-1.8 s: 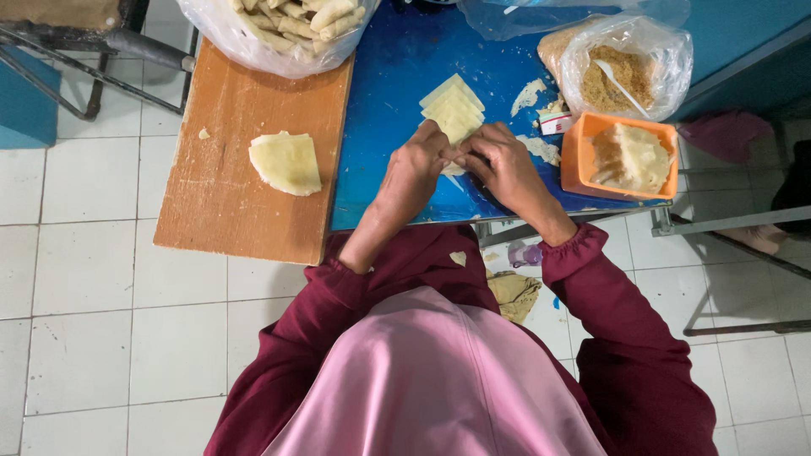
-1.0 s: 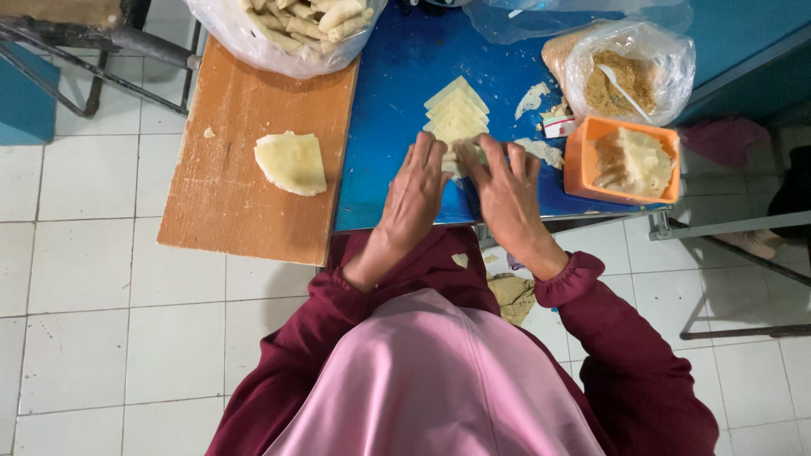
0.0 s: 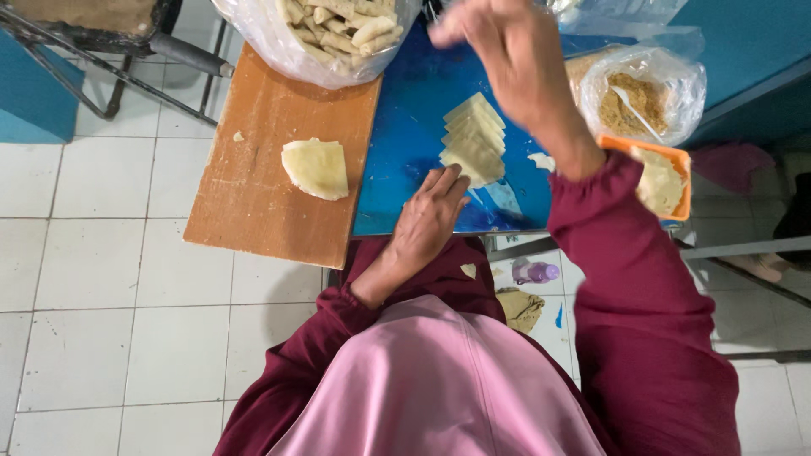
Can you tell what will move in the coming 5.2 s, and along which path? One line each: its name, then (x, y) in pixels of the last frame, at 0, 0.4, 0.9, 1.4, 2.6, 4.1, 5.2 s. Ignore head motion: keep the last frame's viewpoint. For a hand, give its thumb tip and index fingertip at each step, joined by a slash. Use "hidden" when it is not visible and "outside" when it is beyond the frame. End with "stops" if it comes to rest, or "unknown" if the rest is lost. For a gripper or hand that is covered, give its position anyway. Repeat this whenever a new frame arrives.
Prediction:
white plastic spoon: (635, 111) (635, 111) (624, 102) (627, 109) (493, 169) (629, 115) (629, 115)
left hand: (467, 203)/(467, 181) (464, 201)/(463, 180) (461, 200)/(460, 181) (459, 198)/(458, 182) (438, 170)/(439, 168) (456, 171)/(455, 151) (465, 194)/(464, 169)
right hand: (476, 32)/(471, 45) (518, 149)/(532, 157) (629, 107)/(633, 97) (627, 103)/(626, 93) (515, 178)/(511, 170) (498, 177)/(491, 160) (484, 176)/(487, 169)

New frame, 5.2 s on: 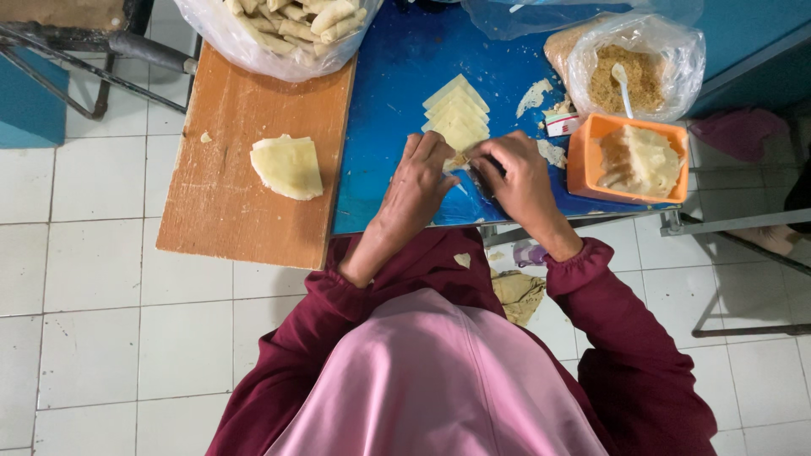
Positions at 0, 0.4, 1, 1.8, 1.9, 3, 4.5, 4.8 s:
white plastic spoon: (625, 89) (625, 89) (625, 89) (625, 89) (625, 89) hidden (628, 86) (504, 122)
pale spring roll wrapper: (457, 158) (459, 154) (457, 161) (458, 148) (455, 140) hidden hidden hidden
left hand: (455, 181)/(452, 155) (442, 148)/(449, 143) (456, 153)/(449, 149) (450, 155)/(444, 137) (448, 164)/(443, 142) (451, 180)/(456, 159) (437, 164)/(427, 145) (435, 157)/(419, 146)
right hand: (475, 160)/(477, 154) (473, 150)/(469, 141) (464, 159)/(469, 149) (474, 155)/(469, 139) (478, 155)/(467, 132) outside (643, 90)/(636, 76) (529, 129)/(521, 122)

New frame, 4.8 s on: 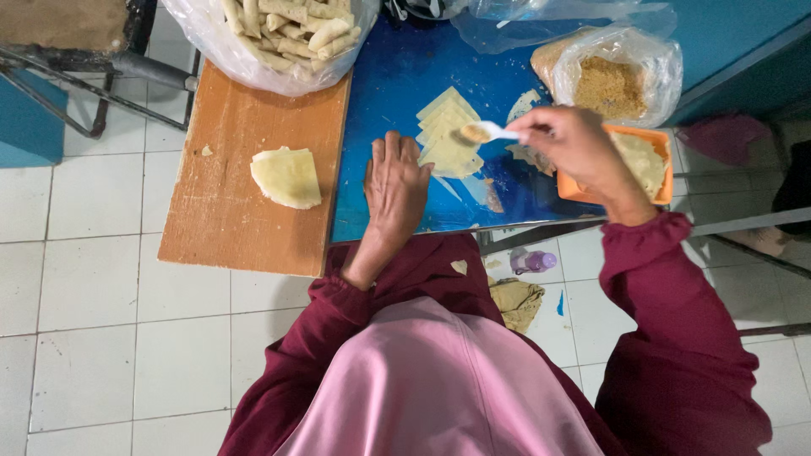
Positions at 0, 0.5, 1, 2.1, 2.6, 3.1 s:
white plastic spoon: (495, 132) (472, 158) (565, 117) (623, 100) stops
left hand: (430, 167)/(414, 156) (428, 166)/(422, 158) (430, 163)/(431, 153) (452, 183)/(447, 150) (450, 165)/(445, 157) (442, 157)/(441, 155)
right hand: (520, 138)/(512, 132) (495, 163)/(489, 160) (599, 135)/(592, 136) (480, 169)/(475, 153) (468, 146)/(469, 141) (462, 161)/(462, 151)

